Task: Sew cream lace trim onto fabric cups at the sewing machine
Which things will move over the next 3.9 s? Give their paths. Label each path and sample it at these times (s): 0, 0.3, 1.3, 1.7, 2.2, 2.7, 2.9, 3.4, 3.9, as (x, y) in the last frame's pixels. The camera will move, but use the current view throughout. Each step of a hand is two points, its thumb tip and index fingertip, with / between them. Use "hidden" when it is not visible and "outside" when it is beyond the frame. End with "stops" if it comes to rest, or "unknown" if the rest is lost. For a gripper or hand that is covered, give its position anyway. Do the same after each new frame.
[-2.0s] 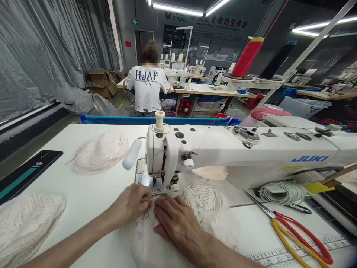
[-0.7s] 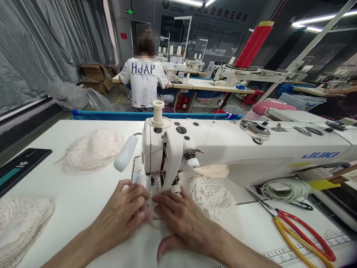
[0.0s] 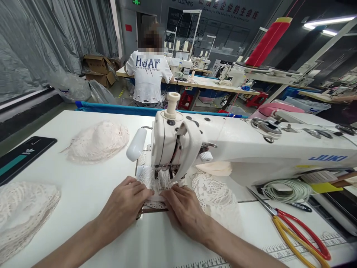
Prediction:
cream lace fabric cup: (156, 192) (155, 193) (155, 191) (154, 190) (156, 185) (155, 177) (154, 174) (156, 175) (152, 173)
left hand: (148, 192)/(154, 197) (147, 191)/(152, 196) (147, 200)/(148, 212) (148, 200)/(150, 209) (155, 205)/(157, 208) (155, 188)/(160, 185) (155, 189)/(161, 183) (156, 189)/(162, 182) (152, 190)/(156, 189)
right hand: (166, 197)/(161, 200) (161, 200)/(158, 199) (164, 210)/(158, 216) (162, 212)/(158, 217) (150, 241)/(159, 211) (153, 209)/(158, 178) (156, 200)/(159, 175) (157, 197)/(161, 173) (156, 212)/(159, 194)

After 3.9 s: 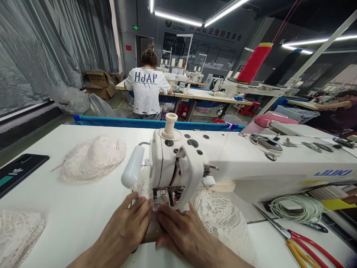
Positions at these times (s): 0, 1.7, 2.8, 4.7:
cream lace fabric cup: (150, 192) outside outside (123, 194)
right hand: (154, 243)/(158, 218) (153, 263)/(152, 266) (153, 252)/(149, 255) (146, 257)/(155, 215)

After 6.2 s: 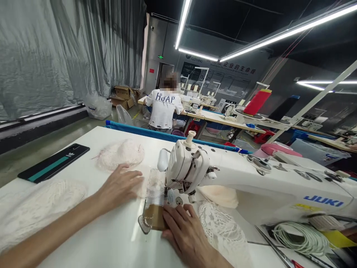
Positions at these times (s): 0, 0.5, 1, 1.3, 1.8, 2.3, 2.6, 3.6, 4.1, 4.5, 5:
cream lace fabric cup: (146, 184) outside hidden hidden hidden hidden outside outside outside outside outside
left hand: (139, 189)/(146, 184) outside unknown
right hand: (162, 229)/(162, 215) outside unknown

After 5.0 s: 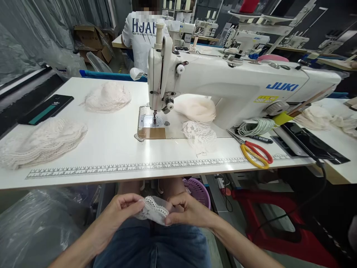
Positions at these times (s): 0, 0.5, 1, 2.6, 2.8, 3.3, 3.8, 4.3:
cream lace fabric cup: (154, 211) (156, 221) (153, 218) (142, 127) (145, 128) (143, 121) stops
left hand: (148, 200)/(151, 204) (156, 211)/(155, 219) (153, 208)/(152, 213) (151, 106)/(151, 109) (154, 121)/(156, 126) (154, 122)/(153, 124) (153, 118)/(159, 123) (156, 117)/(158, 126)
right hand: (165, 224)/(166, 221) (153, 215)/(161, 216) (153, 208)/(162, 214) (159, 133)/(157, 130) (159, 133)/(156, 130) (160, 129)/(155, 123) stops

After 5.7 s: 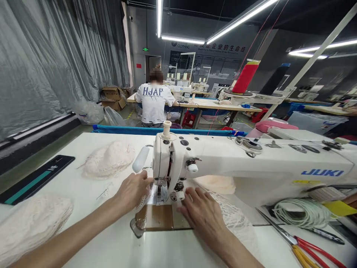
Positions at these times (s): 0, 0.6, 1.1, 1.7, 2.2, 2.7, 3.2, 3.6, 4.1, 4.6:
cream lace fabric cup: (124, 191) outside hidden hidden hidden hidden hidden hidden hidden outside
left hand: (145, 188)/(146, 194) outside unknown
right hand: (180, 202)/(185, 204) outside unknown

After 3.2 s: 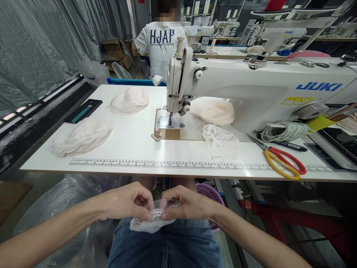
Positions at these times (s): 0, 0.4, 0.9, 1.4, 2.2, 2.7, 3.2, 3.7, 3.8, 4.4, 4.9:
cream lace fabric cup: (152, 220) (156, 217) (161, 211) (179, 149) (181, 140) (182, 127) (179, 124) (178, 118) (178, 119) (179, 118) (178, 115)
left hand: (156, 221)/(153, 222) (154, 220)/(151, 220) (153, 213)/(148, 212) unknown
right hand: (160, 222)/(163, 219) (158, 219)/(162, 216) (157, 214)/(162, 210) (195, 155)/(198, 154) (179, 134)/(178, 130) (180, 122)/(181, 124) (185, 120)/(183, 123) (175, 132)/(177, 130) (174, 133)/(177, 130) (173, 132)/(176, 128) (181, 123)/(178, 124)

